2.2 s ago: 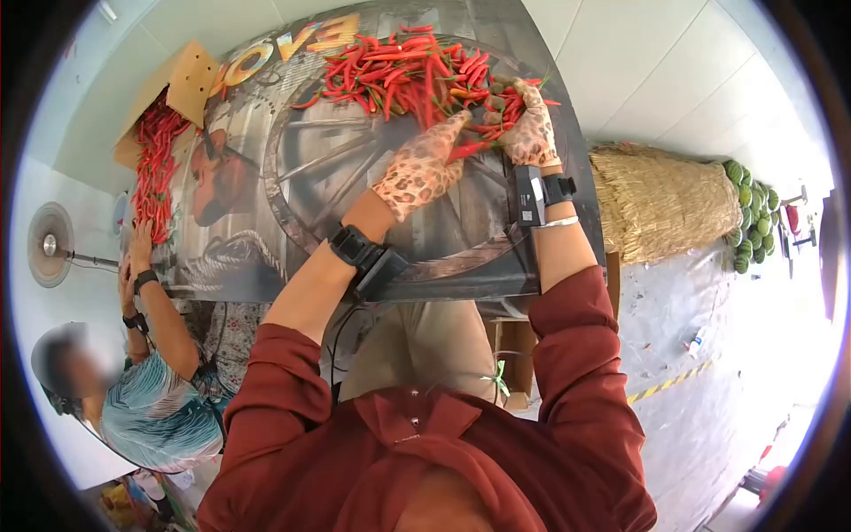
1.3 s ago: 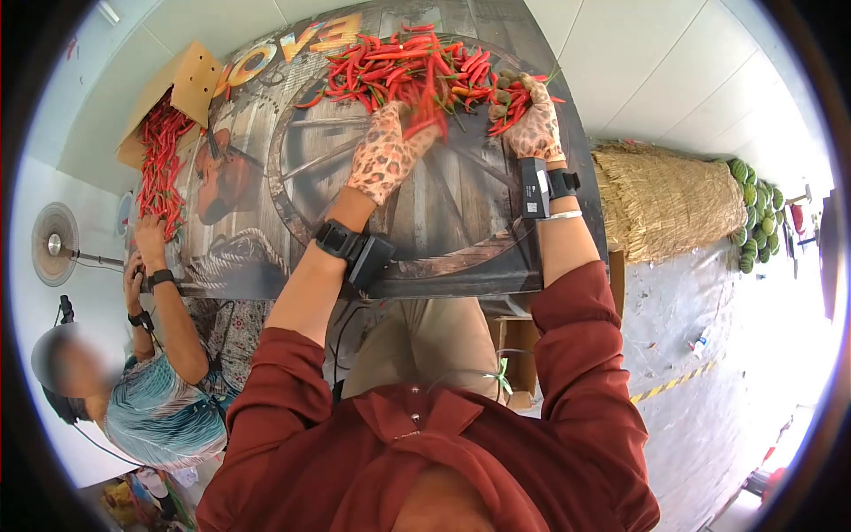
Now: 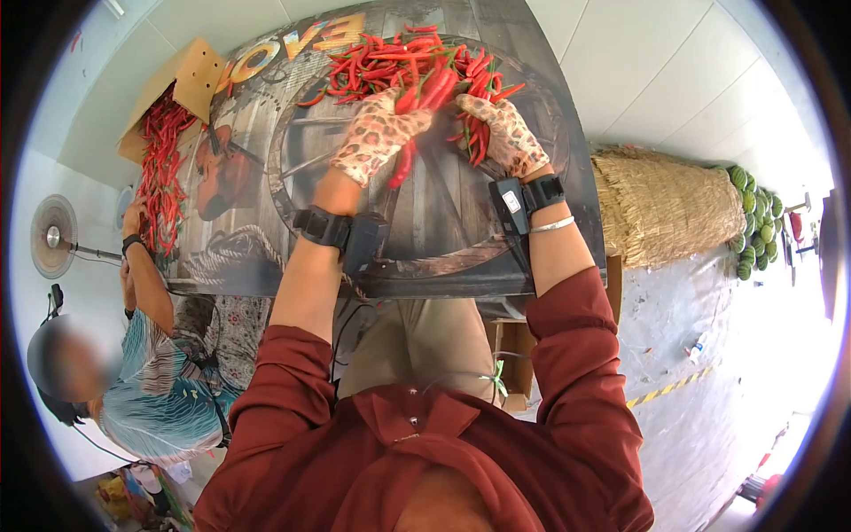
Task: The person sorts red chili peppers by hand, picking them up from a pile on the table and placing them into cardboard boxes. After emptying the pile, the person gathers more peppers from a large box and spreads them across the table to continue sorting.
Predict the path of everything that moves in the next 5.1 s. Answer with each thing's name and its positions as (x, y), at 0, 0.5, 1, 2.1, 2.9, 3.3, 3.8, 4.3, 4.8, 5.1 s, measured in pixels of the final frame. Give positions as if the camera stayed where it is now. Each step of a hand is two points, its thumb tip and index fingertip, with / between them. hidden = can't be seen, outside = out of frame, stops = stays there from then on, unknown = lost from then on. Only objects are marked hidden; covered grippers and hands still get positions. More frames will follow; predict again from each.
bunch of red chili peppers: (479, 125) (471, 108) (475, 104) (562, 189) (603, 286) hidden hidden hidden hidden hidden
small handful of red chili peppers: (431, 89) (451, 95) hidden hidden hidden hidden hidden hidden hidden hidden
red chili pepper: (402, 165) (429, 149) (458, 132) (447, 176) (450, 178) (449, 178) (367, 127) hidden hidden hidden
left hand: (425, 116)/(413, 103) (449, 129)/(431, 100) (468, 149)/(445, 105) (433, 185)/(428, 174) (438, 187)/(432, 175) (436, 188)/(433, 175) (367, 102)/(377, 102) (319, 107)/(332, 106) (332, 102)/(356, 99) (325, 108)/(346, 103)
right hand: (464, 105)/(456, 103) (445, 119)/(438, 110) (459, 110)/(449, 96) (578, 173)/(565, 161) (595, 282)/(606, 282) (593, 276)/(589, 277) (604, 179)/(596, 182) (415, 128)/(438, 107) (411, 129)/(426, 126) (375, 147)/(383, 134)

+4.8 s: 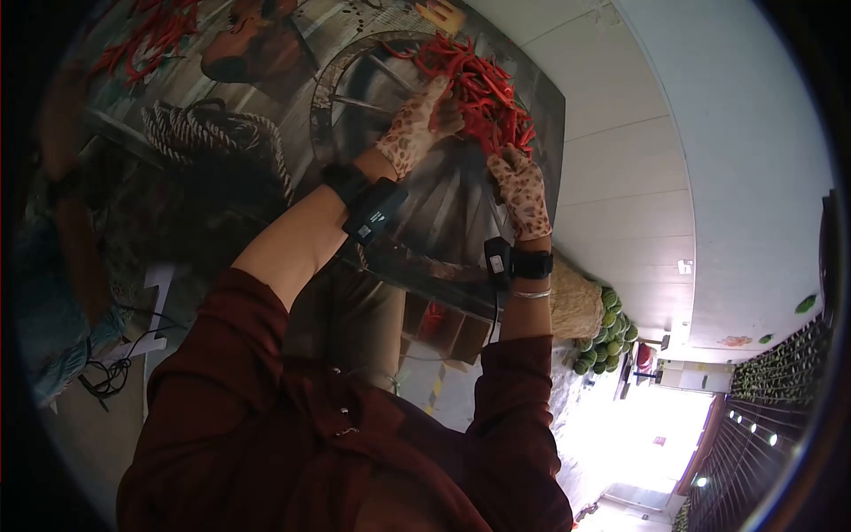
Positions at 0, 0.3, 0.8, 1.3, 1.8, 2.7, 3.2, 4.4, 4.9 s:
bunch of red chili peppers: hidden (444, 125) (436, 132) (436, 131) (435, 130) (438, 127) (440, 141) (444, 124) (437, 126)
left hand: (438, 81)/(451, 93) (450, 88)/(460, 97) (439, 100)/(452, 103) (431, 97)/(448, 101) (435, 90)/(455, 95) (429, 70)/(454, 90) (450, 126)/(461, 110) (455, 104)/(464, 92) (445, 98)/(450, 94)
right hand: (492, 160)/(493, 162) (456, 150)/(459, 141) (522, 146)/(535, 140) (505, 159)/(513, 150) (542, 134)/(545, 131) (520, 142)/(514, 143) (451, 133)/(459, 112) (446, 135)/(454, 125) (421, 184)/(443, 176)

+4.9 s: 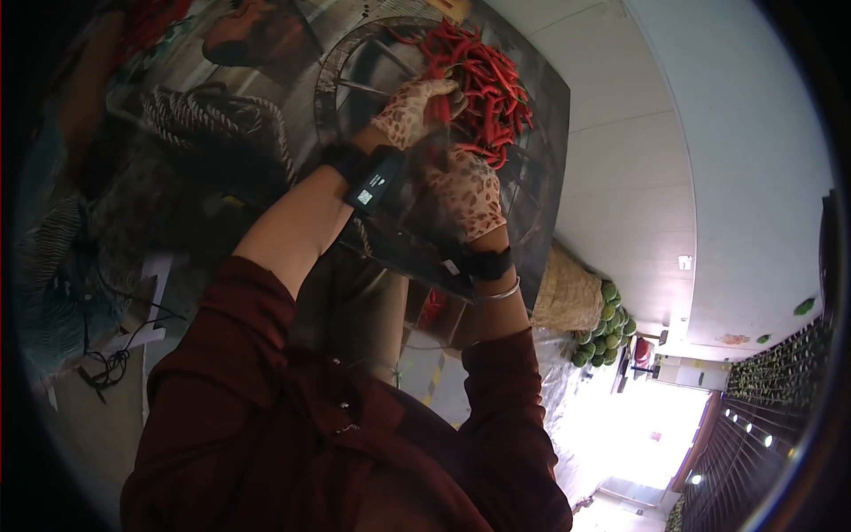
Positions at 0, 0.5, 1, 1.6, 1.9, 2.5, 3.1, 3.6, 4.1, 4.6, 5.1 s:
left hand: (450, 83)/(456, 80) (454, 69)/(474, 84) (453, 81)/(467, 86) (454, 83)/(464, 87) (449, 85)/(461, 90) (449, 123)/(467, 100) (452, 91)/(459, 88) stops
right hand: (425, 168)/(447, 161) (498, 120)/(500, 107) (501, 166)/(503, 130) (490, 171)/(497, 149) (497, 172)/(500, 161) (466, 110)/(470, 106) (457, 169)/(465, 154) (511, 145)/(513, 147) (482, 128)/(505, 127) (479, 124)/(500, 127) (506, 136)/(503, 138)

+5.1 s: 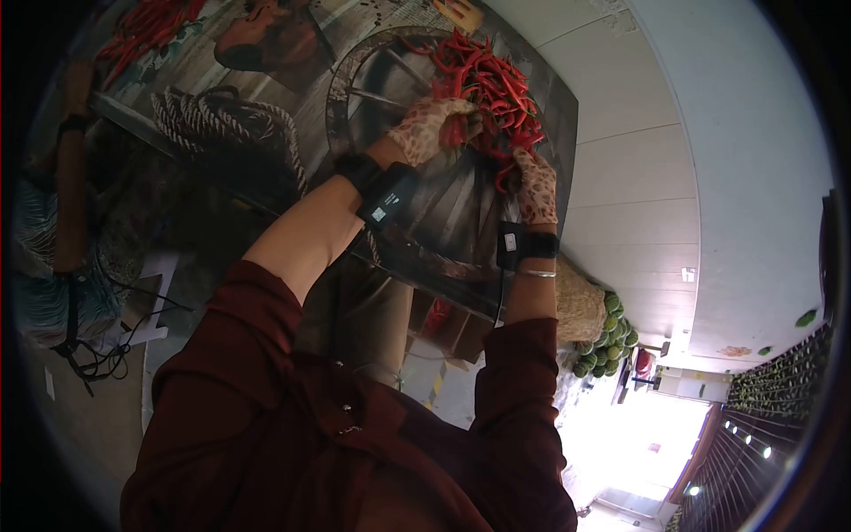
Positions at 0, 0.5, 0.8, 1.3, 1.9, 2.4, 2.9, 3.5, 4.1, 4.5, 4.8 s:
bunch of red chili peppers: (455, 130) (464, 135) (485, 123) (500, 132) (503, 135) (526, 160) (566, 267) (510, 350) hidden hidden hidden
small bunch of red chili peppers: hidden hidden hidden hidden hidden hidden hidden hidden (462, 85) (444, 103) (427, 93)
left hand: (465, 105)/(473, 101) (464, 123)/(478, 107) (466, 109)/(484, 107) (469, 135)/(486, 92) (463, 131)/(487, 92) (458, 78)/(484, 100) (467, 82)/(479, 99) (462, 107)/(482, 99) (450, 98)/(468, 86) (453, 82)/(463, 89) (446, 76)/(453, 89)
right hand: (516, 149)/(512, 152) (486, 123)/(486, 116) (462, 123)/(466, 120) (482, 128)/(482, 113) (478, 126)/(480, 120) (518, 151)/(514, 143) (565, 262)/(560, 253) (504, 343)/(504, 342) (483, 330)/(491, 332) (550, 321)/(545, 316) (567, 273)/(566, 265)

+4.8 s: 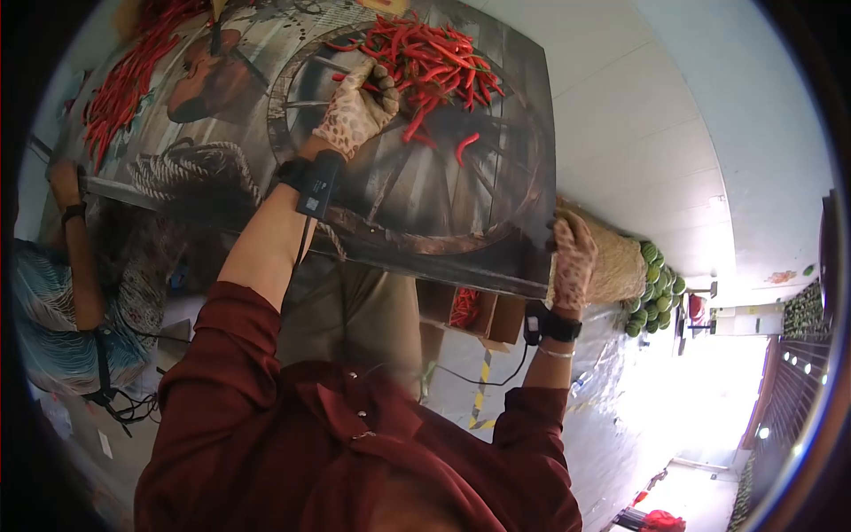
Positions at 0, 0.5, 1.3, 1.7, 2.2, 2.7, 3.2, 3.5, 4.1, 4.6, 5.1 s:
curved red chili pepper: (464, 146) (454, 152) (441, 137) (465, 138) hidden hidden hidden hidden hidden hidden hidden
small bunch of red chili peppers: (354, 82) (369, 80) (365, 80) (369, 79) (390, 87) (393, 103) (387, 92) stops
red chili pepper: hidden hidden hidden hidden hidden hidden (403, 140) (396, 142) (406, 143) (453, 129) (429, 105)
left hand: (366, 61)/(376, 69) (387, 70)/(400, 68) (384, 65)/(398, 67) (388, 69)/(401, 69) (396, 73)/(420, 66) (391, 76)/(402, 65) (392, 77)/(398, 67) (388, 75)/(398, 65) (386, 76)/(397, 65) (389, 77)/(398, 66) (394, 79)/(400, 66)
right hand: (562, 222)/(561, 214) (463, 150)/(461, 132) (437, 144)/(441, 120) (456, 131)/(459, 126) (407, 94)/(412, 80) (441, 111)/(443, 104) (421, 136)/(436, 116) (415, 139)/(429, 118) (421, 143)/(427, 133) (460, 143)/(460, 141) (425, 108)/(425, 107)

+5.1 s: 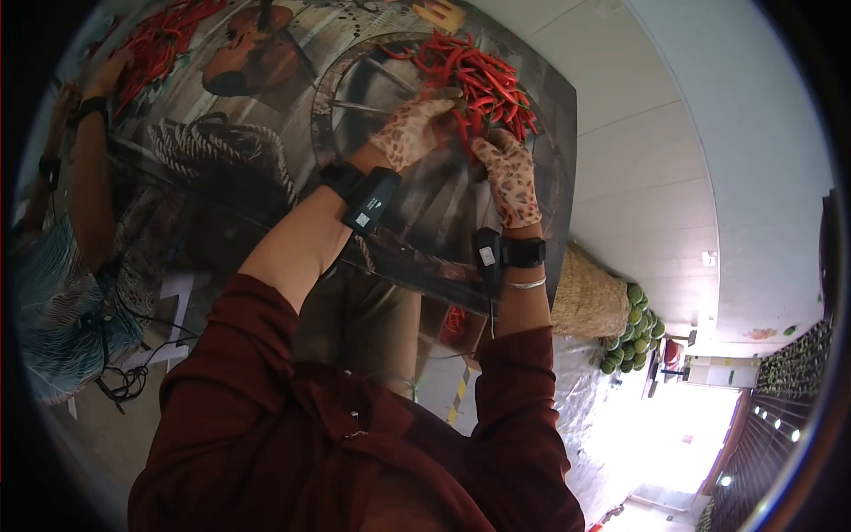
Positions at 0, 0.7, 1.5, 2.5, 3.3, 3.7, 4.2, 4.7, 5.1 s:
small bunch of red chili peppers: (440, 116) (443, 123) (447, 130) stops
red chili pepper: hidden hidden hidden (514, 144) (505, 152) (498, 148) (502, 150) (475, 151) (469, 151)
left hand: (449, 103)/(457, 92) (449, 142)/(479, 105) (457, 106)/(467, 104) (454, 111)/(466, 106) (454, 110)/(465, 107) (456, 112)/(465, 106) (457, 109)/(467, 105) (455, 111)/(469, 107) (452, 130)/(468, 109)
right hand: (476, 140)/(473, 138) (450, 130)/(452, 130) (494, 137)/(495, 134) (509, 156)/(526, 153) (509, 161)/(513, 161) (499, 157)/(507, 156) (496, 160)/(508, 166) (478, 141)/(478, 143) (474, 136)/(475, 140)

